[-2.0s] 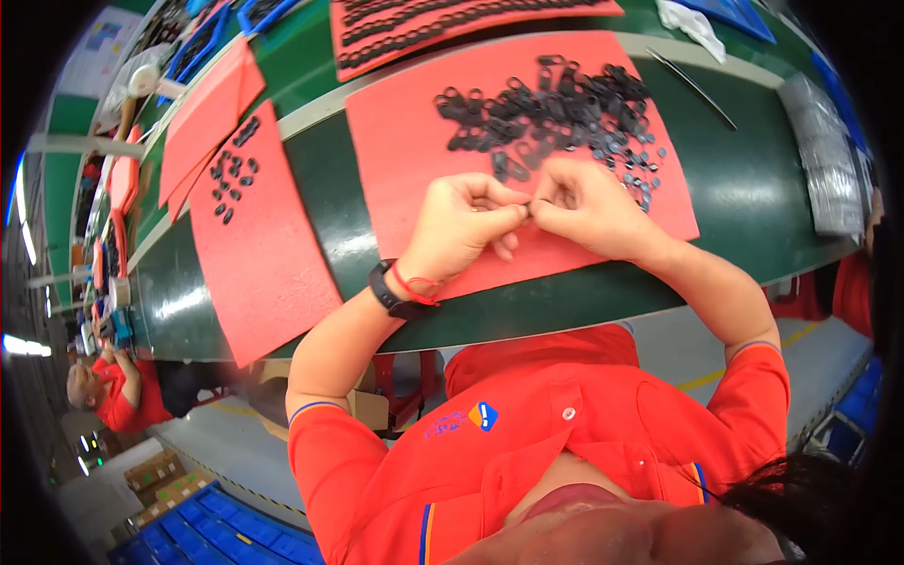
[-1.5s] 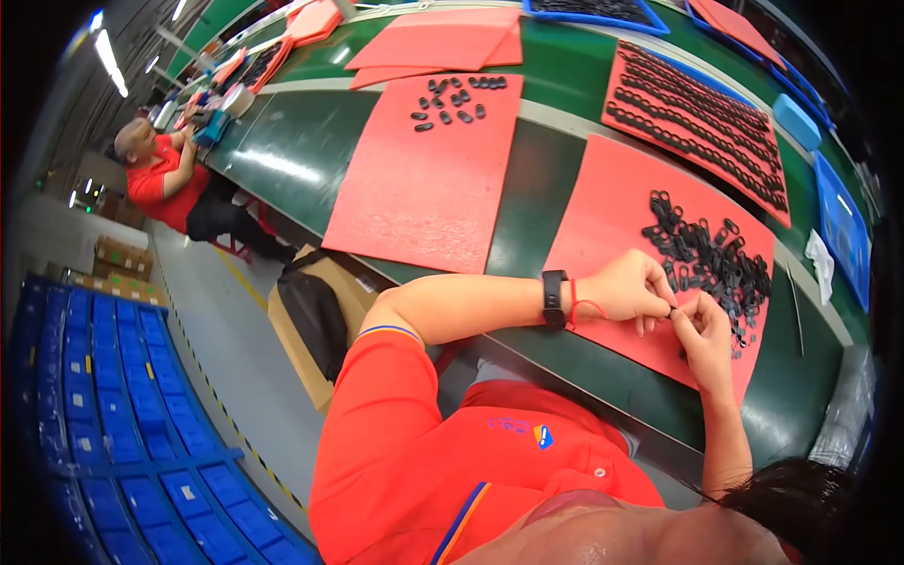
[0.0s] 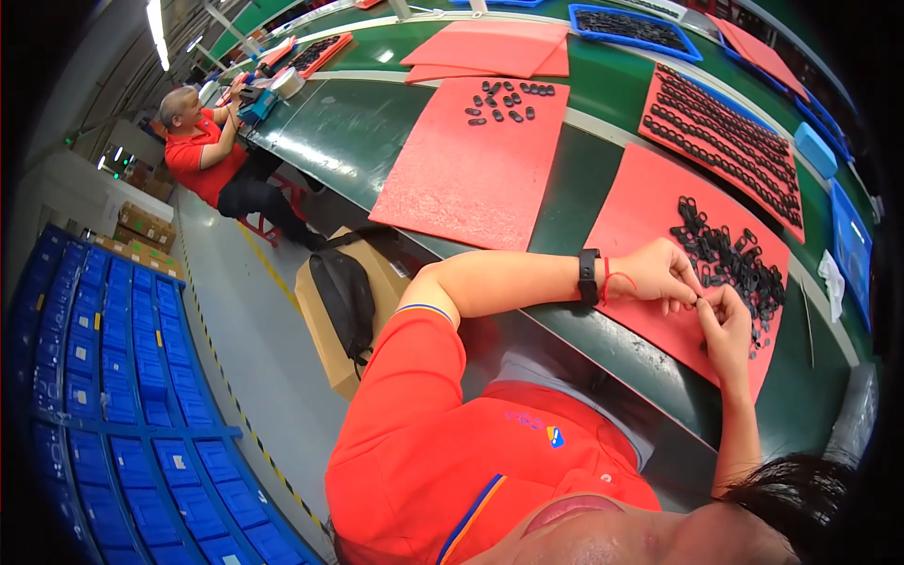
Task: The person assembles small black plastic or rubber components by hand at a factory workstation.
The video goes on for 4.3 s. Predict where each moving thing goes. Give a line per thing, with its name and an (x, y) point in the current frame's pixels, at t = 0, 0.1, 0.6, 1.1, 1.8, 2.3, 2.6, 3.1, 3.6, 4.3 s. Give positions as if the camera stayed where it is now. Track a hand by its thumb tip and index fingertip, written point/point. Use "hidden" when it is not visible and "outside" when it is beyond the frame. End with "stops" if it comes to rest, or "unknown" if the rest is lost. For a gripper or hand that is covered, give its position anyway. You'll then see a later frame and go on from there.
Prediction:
black oval plastic part: (698, 301) (697, 301) (699, 299) (702, 294) (695, 295) (695, 298) (697, 303) (703, 293) (700, 287) (490, 103)
left hand: (693, 297)/(696, 296) (694, 297)/(696, 297) (686, 298)/(686, 295) (695, 293)/(689, 291) (691, 293)/(689, 291) (669, 304)/(672, 297) (668, 301)/(671, 294) (679, 290)/(683, 289) (680, 288)/(683, 286) (489, 106)/(485, 98)
right hand: (702, 297)/(705, 309) (703, 296)/(707, 307) (696, 303)/(702, 308) (697, 303)/(701, 305) (697, 302)/(703, 299) (680, 317)/(692, 311) (678, 313)/(690, 311) (688, 307)/(686, 308) (686, 303)/(689, 307) (688, 316)/(692, 313)

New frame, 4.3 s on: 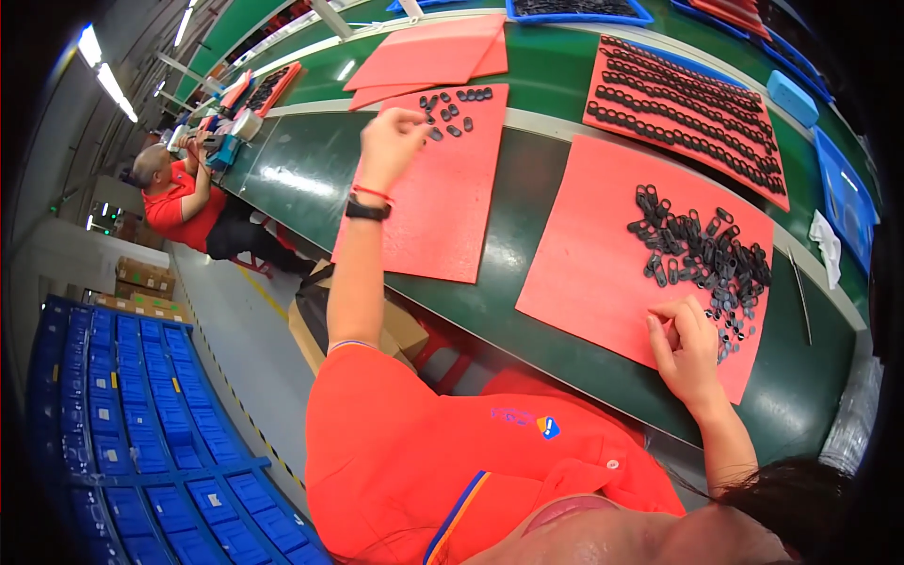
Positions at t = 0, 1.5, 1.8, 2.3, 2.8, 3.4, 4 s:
black oval plastic part: (637, 227) (637, 227) (633, 220) (649, 254) (651, 285) (660, 270) (656, 277)
small round grey disc: hidden hidden hidden (663, 350) (676, 296) (674, 270) (659, 283)
left hand: (427, 127)/(422, 118) (597, 240)/(615, 203) (630, 231)/(625, 215) (646, 261)/(643, 254) (648, 293)/(648, 286) (654, 276)/(669, 260) (648, 274)/(656, 265)
right hand: (657, 318)/(660, 315) (701, 289)/(702, 282) (695, 305)/(699, 296) (671, 356)/(678, 347) (681, 305)/(681, 294) (684, 280)/(681, 270) (668, 292)/(671, 285)

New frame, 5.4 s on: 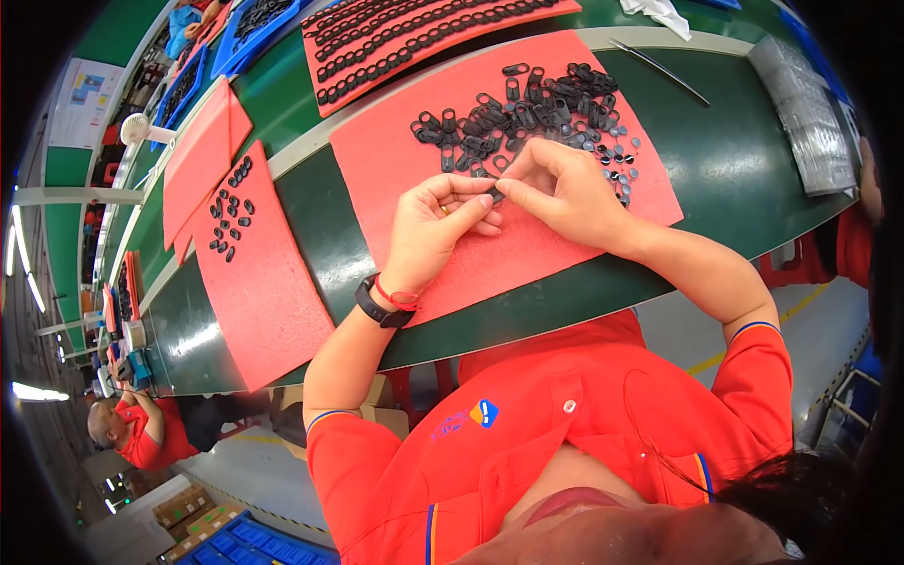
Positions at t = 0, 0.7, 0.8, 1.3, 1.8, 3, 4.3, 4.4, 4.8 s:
right hand: (506, 186)/(519, 181) (507, 185)/(522, 183) (509, 185)/(524, 183) (510, 187)/(524, 186) (510, 185)/(518, 173) (509, 206)/(519, 202) stops

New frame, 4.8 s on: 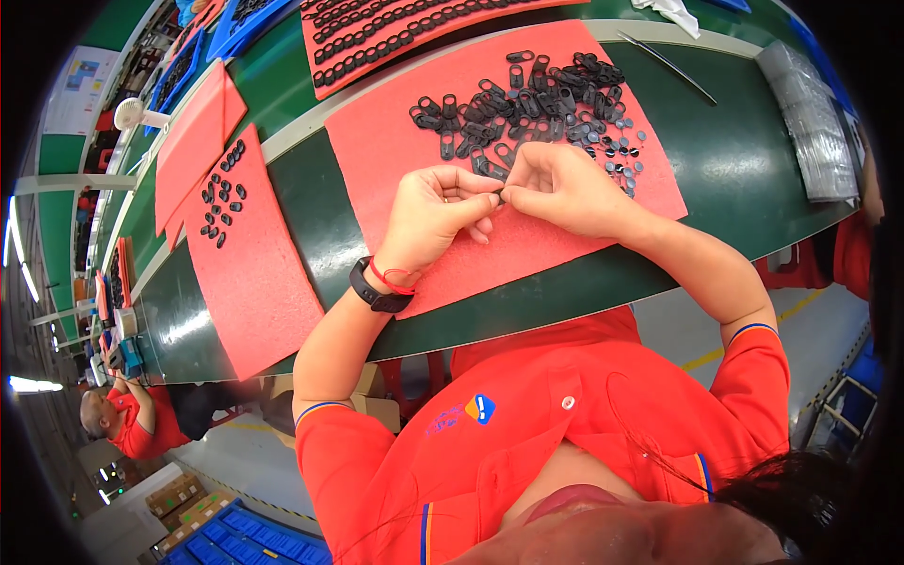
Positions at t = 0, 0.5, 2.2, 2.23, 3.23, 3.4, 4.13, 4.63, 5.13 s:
black oval plastic part: (500, 198) (500, 196) (502, 190) (503, 191) (230, 206) (230, 233) stops
black oval plastic part: (446, 147) (446, 147) (446, 147) (446, 147) (446, 147) (446, 147) (426, 153) (480, 195) (471, 201)
small round grey disc: hidden hidden hidden hidden hidden hidden (574, 175) (524, 180) (508, 189)
left hand: (494, 195)/(495, 185) (494, 193)/(496, 186) (500, 189)/(503, 185) (496, 190)/(499, 186) (252, 191)/(244, 186) (387, 156)/(374, 145) (432, 161)/(422, 147) (466, 186)/(468, 171) (468, 183)/(469, 163)
right hand: (513, 194)/(522, 193) (517, 192)/(525, 193) (515, 186)/(526, 185) (515, 185)/(526, 186) (516, 184)/(522, 180) (528, 160)/(533, 153) (584, 190)/(583, 178) (537, 190)/(538, 177) (525, 187)/(512, 171)

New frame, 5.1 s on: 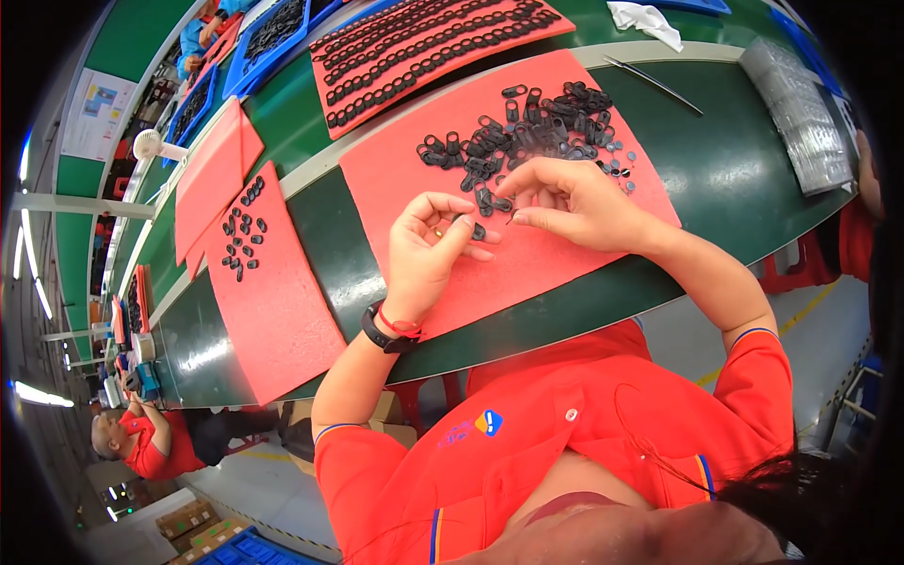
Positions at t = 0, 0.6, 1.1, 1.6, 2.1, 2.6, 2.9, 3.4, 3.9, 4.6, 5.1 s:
black oval plastic part: (476, 230) (498, 221) (496, 220) (500, 222) (499, 223) (499, 227) (498, 227) (502, 229) (503, 232) (501, 235) (502, 226)
left hand: (473, 214)/(474, 195) (489, 222)/(489, 205) (491, 222)/(495, 208) (492, 225)/(500, 210) (491, 226)/(499, 211) (490, 227)/(499, 216) (492, 228)/(492, 205) unknown
right hand: (525, 215)/(513, 201) (518, 226)/(514, 216) (514, 217)/(515, 210) (515, 216)/(523, 209) (511, 218)/(521, 213) (510, 218)/(520, 212) (511, 220)/(514, 207) (512, 233)/(514, 223) (513, 233)/(518, 226) (513, 233)/(522, 225) (513, 222)/(520, 220)

